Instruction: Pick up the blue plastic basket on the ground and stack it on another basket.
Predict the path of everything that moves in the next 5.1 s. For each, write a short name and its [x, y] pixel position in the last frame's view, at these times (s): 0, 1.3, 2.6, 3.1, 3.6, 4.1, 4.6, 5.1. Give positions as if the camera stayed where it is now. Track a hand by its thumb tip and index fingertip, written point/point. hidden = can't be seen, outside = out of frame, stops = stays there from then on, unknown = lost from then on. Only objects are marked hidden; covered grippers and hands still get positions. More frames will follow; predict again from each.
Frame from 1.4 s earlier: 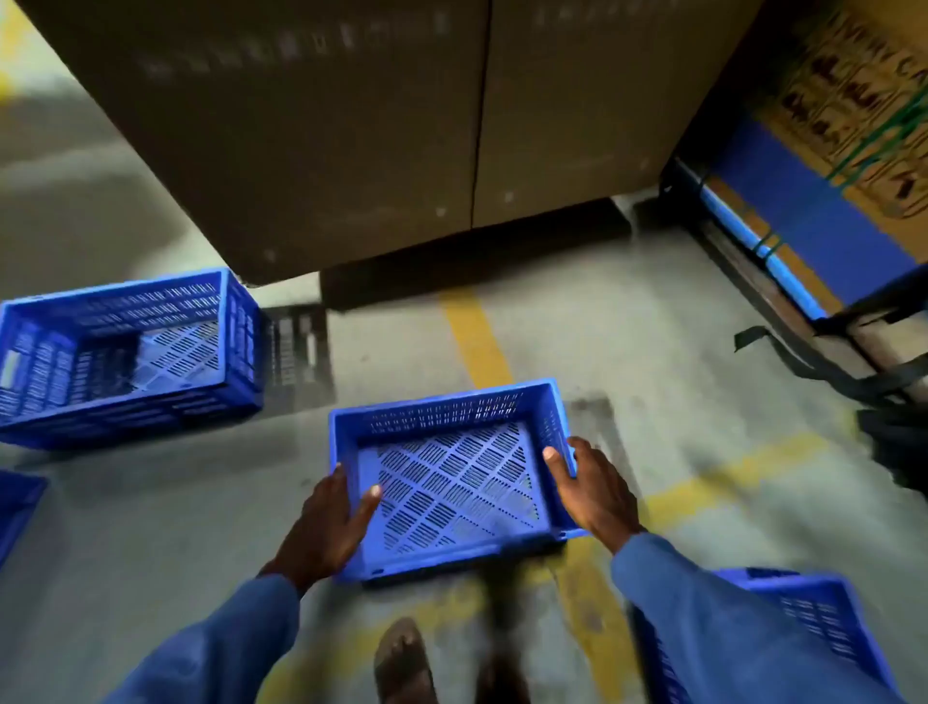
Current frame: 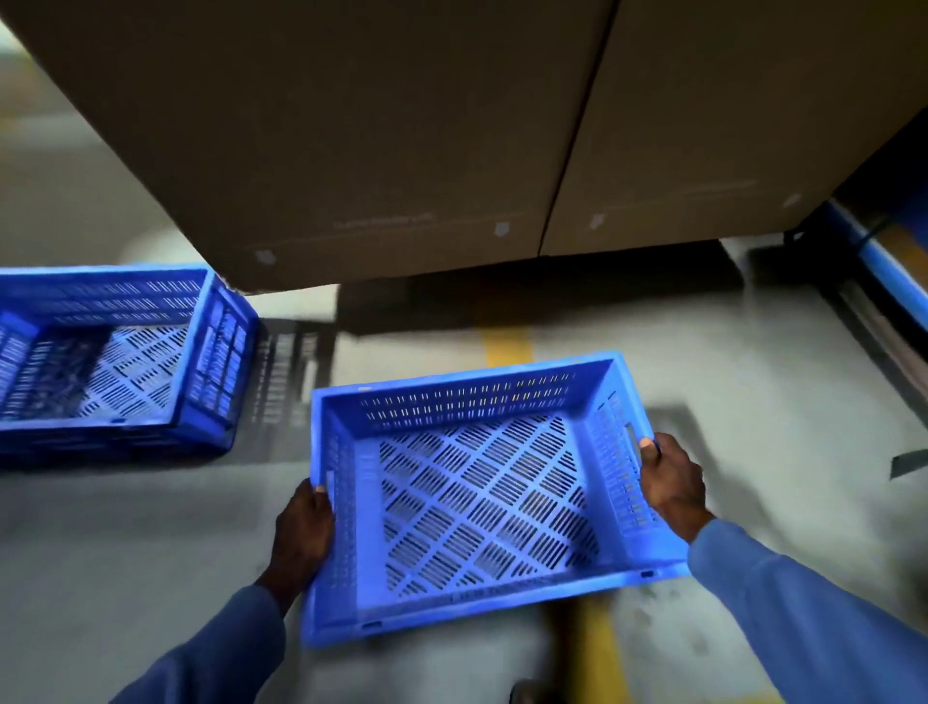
blue plastic basket with lattice bottom: [486, 496] [480, 465] stops
left hand: [321, 487]/[331, 499] [350, 566]/[296, 429] unknown
right hand: [648, 444]/[648, 449] [612, 551]/[680, 463] unknown

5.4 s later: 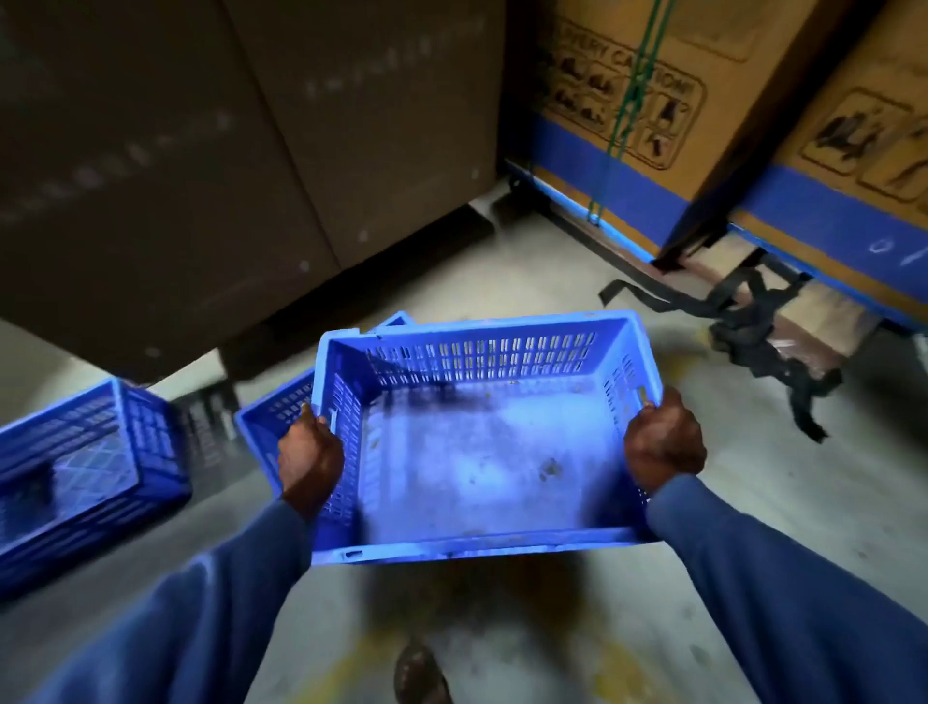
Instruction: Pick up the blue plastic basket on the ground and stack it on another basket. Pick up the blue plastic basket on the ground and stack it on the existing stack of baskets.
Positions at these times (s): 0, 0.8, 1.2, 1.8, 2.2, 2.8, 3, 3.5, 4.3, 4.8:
blue plastic basket with solid bottom: [486, 443] [363, 405] [354, 401] [364, 405] [364, 410] [371, 413] [369, 413] [394, 396] stops
left hand: [318, 420]/[315, 413] [195, 439]/[193, 435] [205, 438]/[199, 437] [214, 440]/[213, 442] [208, 438]/[198, 437] [210, 442]/[195, 442] [210, 421]/[194, 430] [177, 406]/[144, 415] outside outside
right hand: [651, 413]/[659, 403] [428, 312]/[432, 307] [410, 306]/[413, 298] [421, 316]/[425, 308] [422, 322]/[425, 310] [420, 322]/[425, 310] [397, 324]/[411, 306] [294, 348]/[317, 323] outside/[30, 448] outside

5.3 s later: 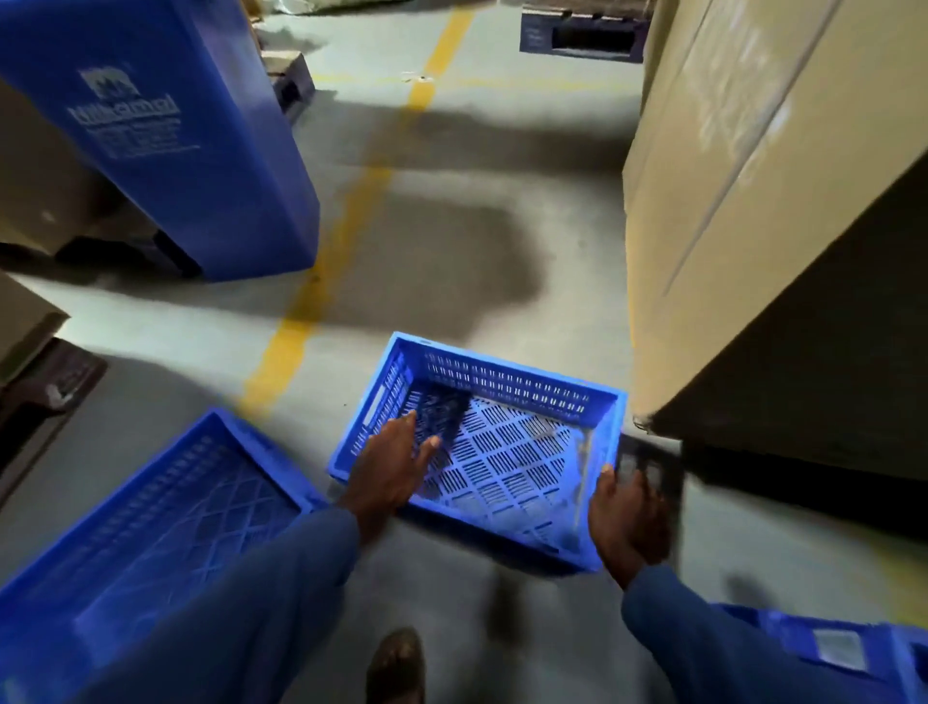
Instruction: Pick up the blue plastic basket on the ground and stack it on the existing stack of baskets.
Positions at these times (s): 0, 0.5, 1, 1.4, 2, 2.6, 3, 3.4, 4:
blue plastic basket with stained lattice bottom: [483, 450] [478, 441] [467, 418] [480, 409] hidden hidden hidden outside outside
left hand: [438, 435]/[421, 426] [369, 430]/[376, 389] [328, 398]/[332, 346] [263, 387]/[246, 305] unknown
right hand: [611, 472]/[628, 483] [584, 481]/[618, 456] [612, 469]/[648, 436] [736, 466]/[799, 405] unknown

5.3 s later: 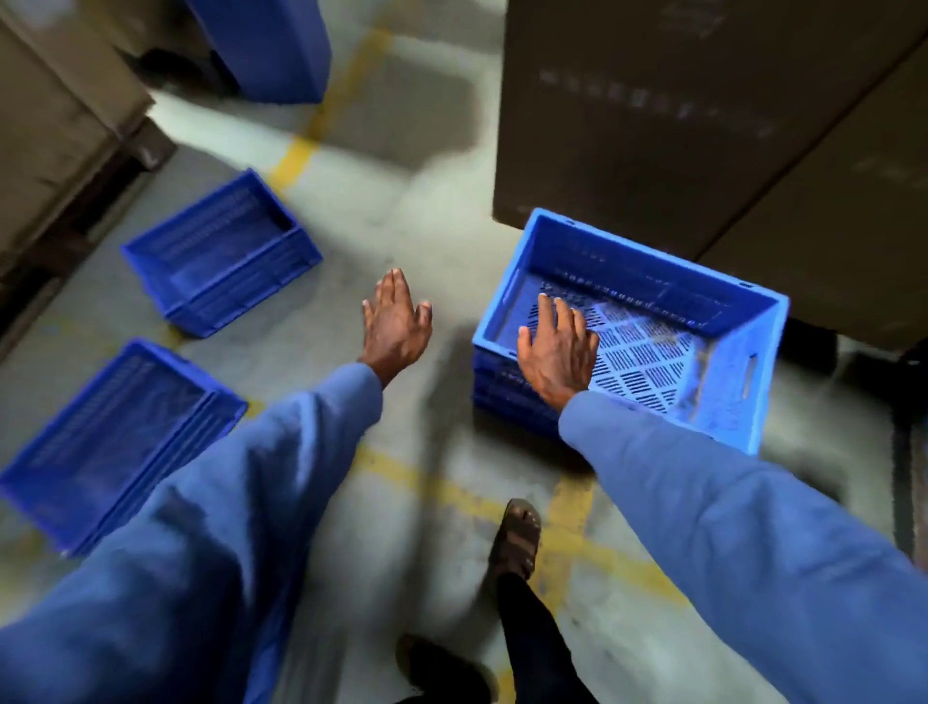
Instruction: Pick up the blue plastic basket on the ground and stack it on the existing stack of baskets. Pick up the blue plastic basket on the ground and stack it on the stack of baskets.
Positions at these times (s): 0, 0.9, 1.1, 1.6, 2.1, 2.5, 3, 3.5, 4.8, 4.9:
blue plastic basket with lattice bottom: [276, 639] [276, 639] [276, 639] [276, 639] [200, 618] [178, 631] [53, 622] [88, 511] [638, 294] [649, 296]
left hand: [421, 303]/[392, 275] outside outside [66, 701]/outside outside outside outside outside [488, 162]/[480, 209] [509, 161]/[499, 207]
right hand: [524, 334]/[545, 303] [68, 561]/[67, 512] [26, 619]/[24, 569] [118, 581]/[115, 554] [231, 525]/[208, 516] [212, 519]/[191, 509] [129, 472]/[157, 471] [199, 371]/[246, 404] [897, 297]/[871, 325] [902, 302]/[871, 332]

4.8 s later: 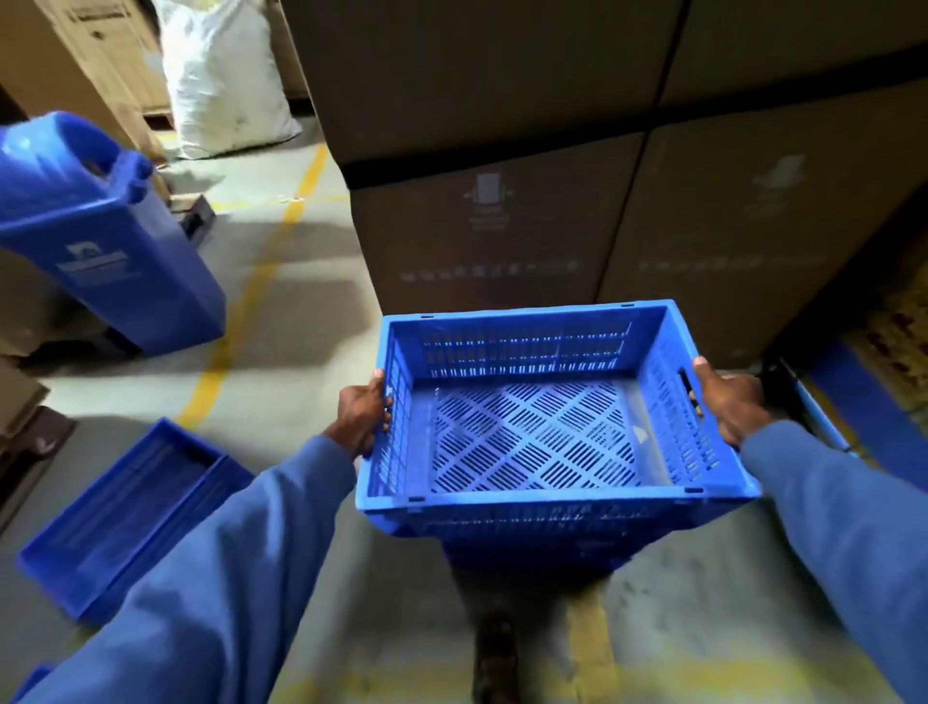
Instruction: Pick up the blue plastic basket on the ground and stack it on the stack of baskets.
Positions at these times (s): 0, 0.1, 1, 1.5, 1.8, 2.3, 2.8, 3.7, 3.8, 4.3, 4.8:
blue plastic basket with lattice bottom: [539, 414] [549, 409] [561, 400] [563, 495] stops
blue plastic basket with lattice bottom: [130, 515] [130, 515] [130, 515] [130, 515] [130, 515] [130, 515] [130, 515] [147, 509] [151, 514] [112, 489] [18, 448]
left hand: [383, 366]/[389, 401] [399, 358]/[404, 392] [427, 359]/[432, 387] [415, 342]/[410, 368] [335, 368]/[315, 378] outside outside [30, 557]/[51, 577] [37, 563]/[64, 575] outside outside
right hand: [696, 361]/[696, 382] [703, 361]/[701, 385] [702, 363]/[700, 402] [622, 340]/[633, 357] [481, 366]/[507, 367] [163, 449]/[204, 410] outside/[45, 429] [168, 430]/[196, 436] [171, 432]/[198, 444] [137, 396]/[172, 408] [80, 339]/[131, 358]

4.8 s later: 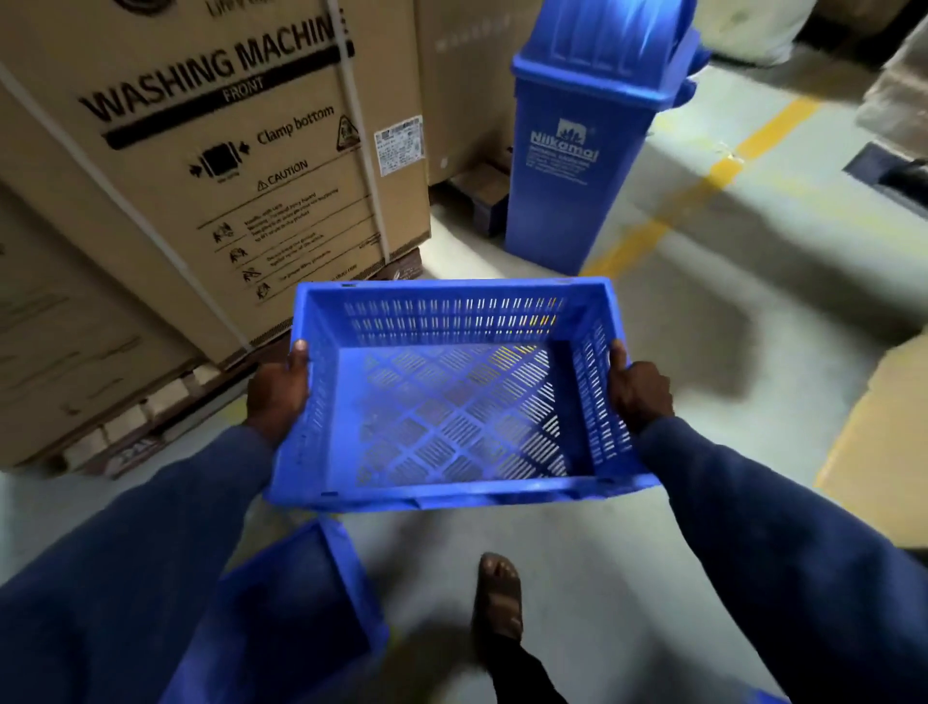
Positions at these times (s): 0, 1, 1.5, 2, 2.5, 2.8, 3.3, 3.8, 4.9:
blue plastic basket with lattice bottom: [457, 392] outside hidden hidden hidden hidden hidden hidden hidden
left hand: [296, 337]/[306, 390] [741, 548]/[617, 538] outside unknown

